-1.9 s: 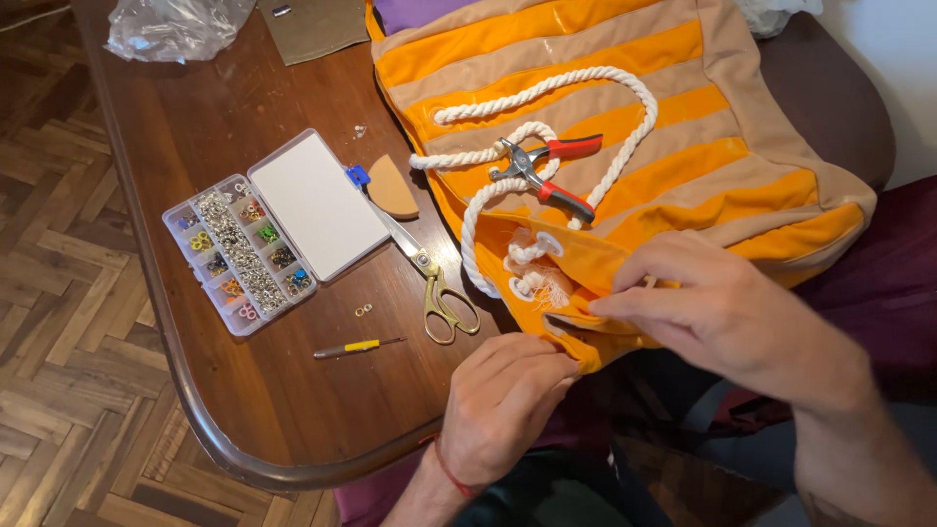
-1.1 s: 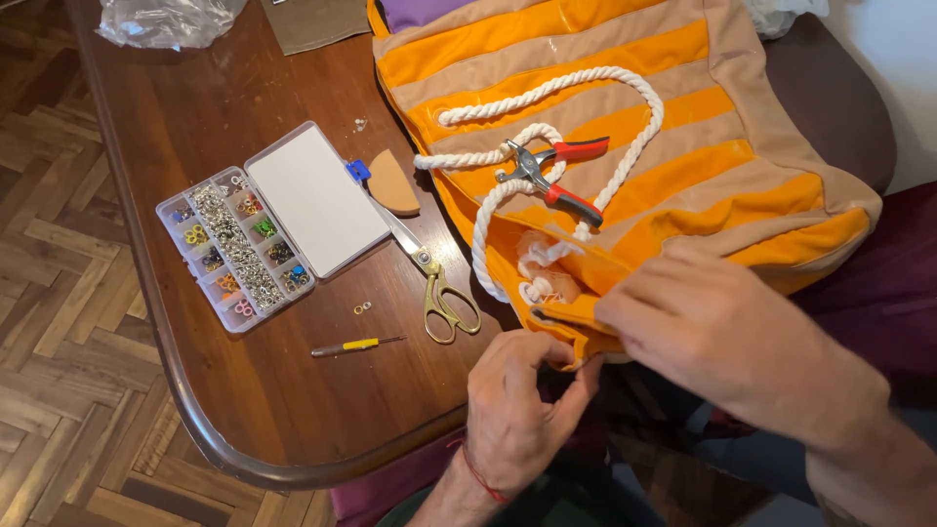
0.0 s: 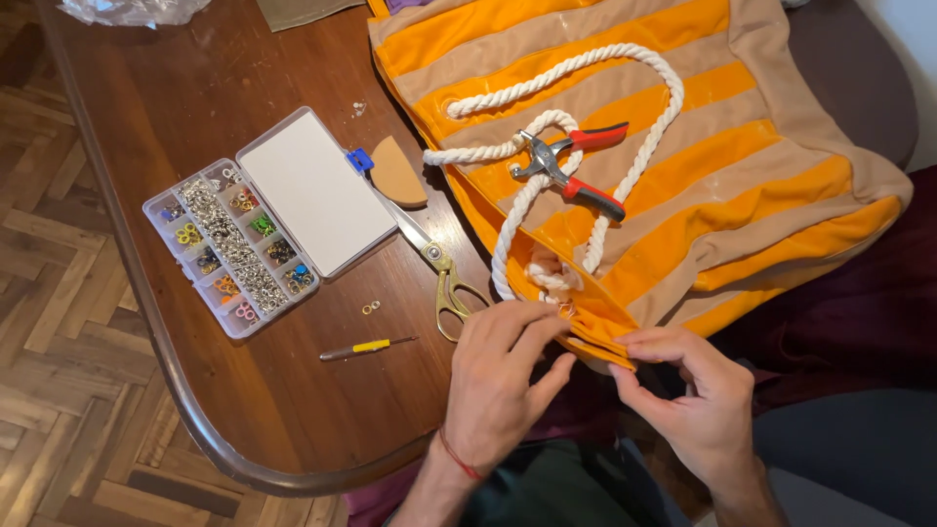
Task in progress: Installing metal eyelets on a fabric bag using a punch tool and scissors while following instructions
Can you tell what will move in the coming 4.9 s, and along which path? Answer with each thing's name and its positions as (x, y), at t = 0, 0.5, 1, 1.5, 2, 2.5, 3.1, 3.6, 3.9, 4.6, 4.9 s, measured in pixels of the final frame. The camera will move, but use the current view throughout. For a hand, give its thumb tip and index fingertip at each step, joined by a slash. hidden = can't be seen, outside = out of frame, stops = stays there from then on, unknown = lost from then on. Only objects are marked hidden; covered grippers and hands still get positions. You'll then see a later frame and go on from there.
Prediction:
orange and beige striped bag: (644, 158) (661, 157) (673, 152) (667, 148) (666, 150) (665, 151) (661, 154) (662, 160) (658, 159) (667, 168) (668, 170)
left hand: (573, 349)/(565, 329) (598, 347)/(594, 346) (636, 337)/(646, 300) (632, 324)/(624, 270) (619, 336)/(608, 302) (612, 333)/(603, 286) (617, 321)/(602, 260) (619, 319)/(629, 302) (607, 314)/(613, 310) (629, 333)/(602, 267) (618, 328)/(576, 272)
right hand: (618, 365)/(630, 357) (628, 369)/(648, 350) (657, 332)/(663, 298) (650, 315)/(632, 284) (636, 338)/(641, 324) (630, 329)/(635, 316) (625, 312)/(620, 311) (642, 301)/(628, 312) (614, 318)/(619, 309) (618, 322)/(623, 325) (619, 319)/(622, 318)

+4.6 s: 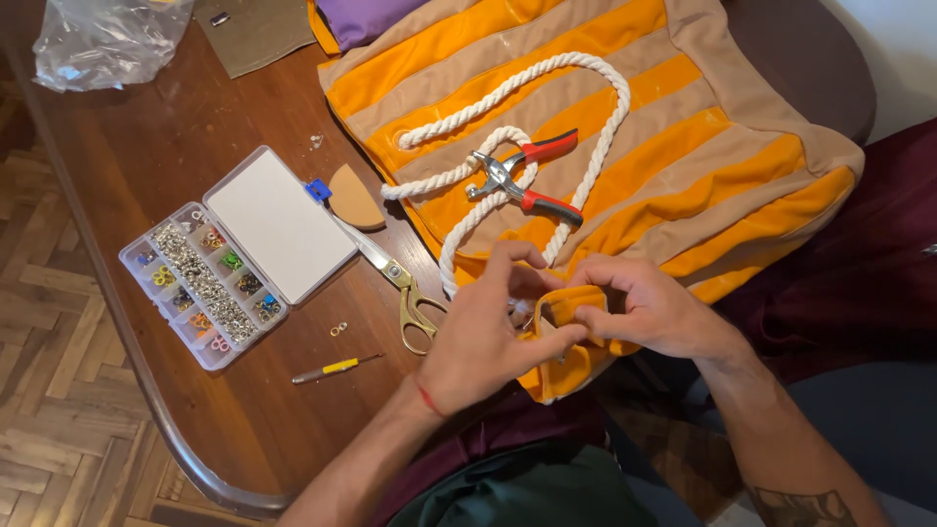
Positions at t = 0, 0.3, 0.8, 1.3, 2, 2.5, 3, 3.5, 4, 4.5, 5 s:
orange and beige striped bag: (597, 168) (598, 167) (598, 164) (604, 164) (609, 150) (602, 148) (613, 156) (604, 158) stops
yellow seam ripper: (335, 367) (335, 367) (335, 367) (335, 367) (335, 367) (297, 383) (599, 353) (626, 427) (636, 431) (637, 432) (609, 435)
left hand: (574, 330)/(543, 269) (569, 326)/(527, 276) (556, 323)/(523, 291) (544, 325)/(502, 307) (543, 375)/(520, 368) (543, 365)/(538, 365) (534, 350)/(523, 322) (562, 383)/(552, 365) (565, 389)/(553, 372) (562, 389)/(549, 374) (556, 390)/(547, 383)
right hand: (573, 320)/(578, 323) (574, 317)/(576, 316) (572, 314)/(566, 313) (595, 249)/(581, 217) (499, 237)/(485, 201) (345, 370)/(338, 372) (593, 361)/(615, 338) (627, 439)/(658, 431) (634, 439)/(666, 434) (634, 442)/(666, 437) (599, 444)/(630, 447)

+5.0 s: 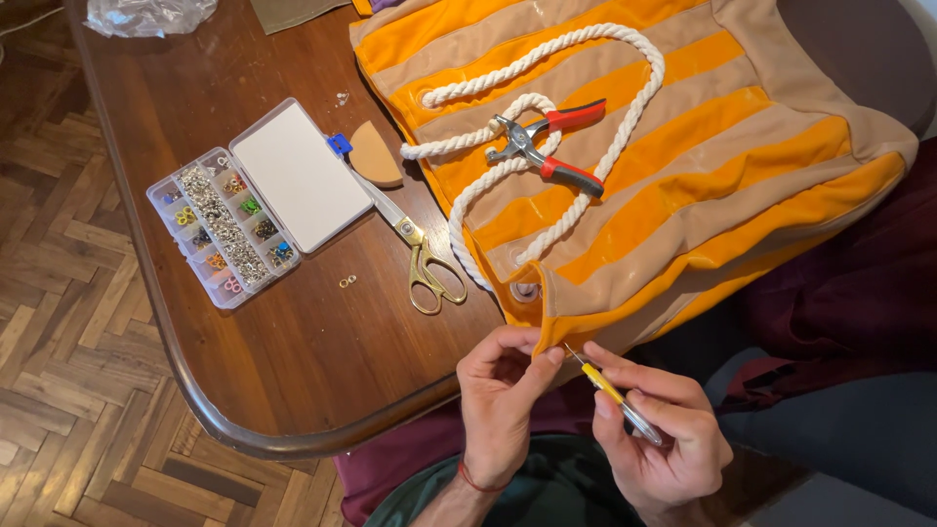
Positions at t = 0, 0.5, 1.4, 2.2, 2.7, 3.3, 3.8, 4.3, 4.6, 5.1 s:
orange and beige striped bag: (627, 135) (627, 133) (631, 109) (609, 98) (574, 113) stops
yellow seam ripper: (609, 391) (591, 380) (485, 181) (463, 181) (449, 178) stops
red-handled eyelet pliers: (534, 146) (534, 146) (534, 146) outside (504, 249) (260, 394) (277, 371) (258, 406) (253, 409) (260, 400)
left hand: (559, 351)/(550, 343) (552, 340)/(543, 321) (513, 143)/(494, 72) (491, 147)/(468, 108) (295, 224)/(287, 175) (218, 406)/(251, 378) (228, 377)/(269, 359) (208, 419)/(252, 391) (207, 417)/(247, 392) (211, 406)/(258, 384)
right hand: (598, 397)/(630, 402) (576, 380)/(600, 383) (573, 101)/(576, 61) (612, 62)/outside (507, 325)/(496, 224) (333, 297)/(320, 266) (340, 286)/(333, 282) (345, 278)/(325, 264) (347, 284)/(341, 274) (360, 313)/(333, 299)

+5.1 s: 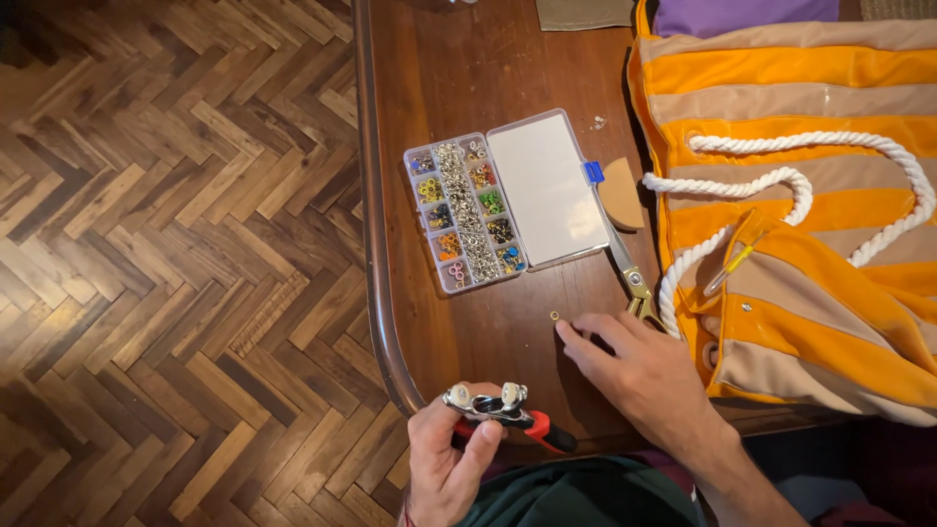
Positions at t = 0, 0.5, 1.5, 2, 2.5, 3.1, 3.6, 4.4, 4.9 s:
red-handled eyelet pliers: (501, 413) (503, 415) (533, 451) (563, 460) (575, 446) (574, 440) (568, 427) (571, 421) (629, 426)
small metal eyelet ring: hidden hidden (614, 422) (642, 446) (618, 443) (607, 415) (602, 409) (602, 399) hidden
left hand: (494, 418)/(509, 399) (491, 417)/(507, 400) (528, 456)/(544, 441) (570, 474)/(553, 438) (571, 460)/(567, 423) (563, 441)/(566, 414) (582, 442)/(563, 409) (577, 442)/(560, 397) (633, 460)/(614, 410)
right hand: (583, 352)/(563, 329) (578, 458)/(568, 442) (619, 432)/(612, 410) (648, 452)/(647, 443) (616, 453)/(624, 450) (600, 424)/(618, 425) (596, 419)/(590, 393) (584, 409)/(586, 386) (651, 408)/(611, 395)

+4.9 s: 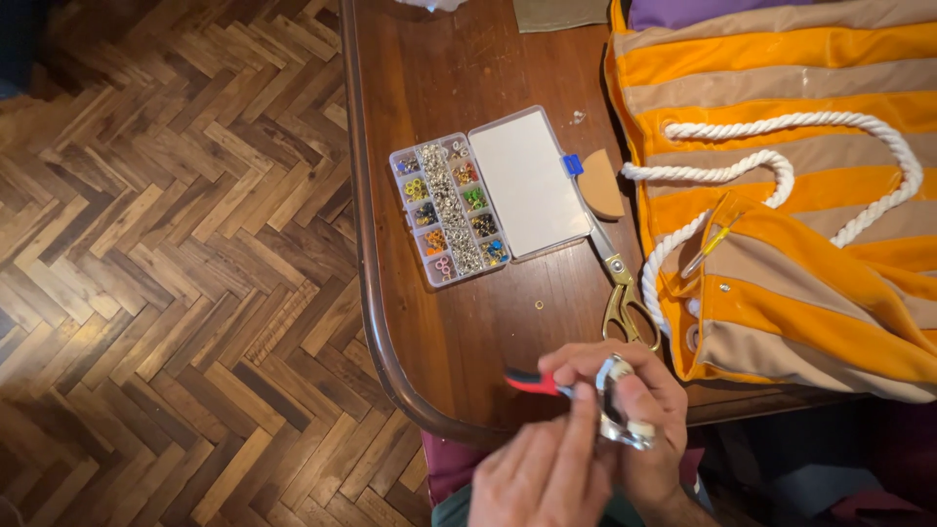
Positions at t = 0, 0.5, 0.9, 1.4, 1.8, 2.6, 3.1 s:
red-handled eyelet pliers: (603, 403) (693, 418) (653, 397) (639, 368) (625, 344) (621, 335) (613, 323)
clear plastic eyelet box: (451, 209) (451, 210) (454, 206) (453, 198) (442, 206) (448, 254) (443, 238)
left hand: (605, 434)/(587, 387) (580, 268)/(572, 230) (566, 232)/(597, 200) (467, 270)/(450, 250) (441, 285)/(438, 268) (361, 258)/(374, 244) (407, 156)/(421, 172)
right hand: (623, 384)/(587, 374) (702, 367)/(666, 378) (656, 346)/(626, 355) (632, 324)/(608, 339) (620, 308)/(598, 328) (613, 302)/(594, 325) (615, 299)/(592, 324)

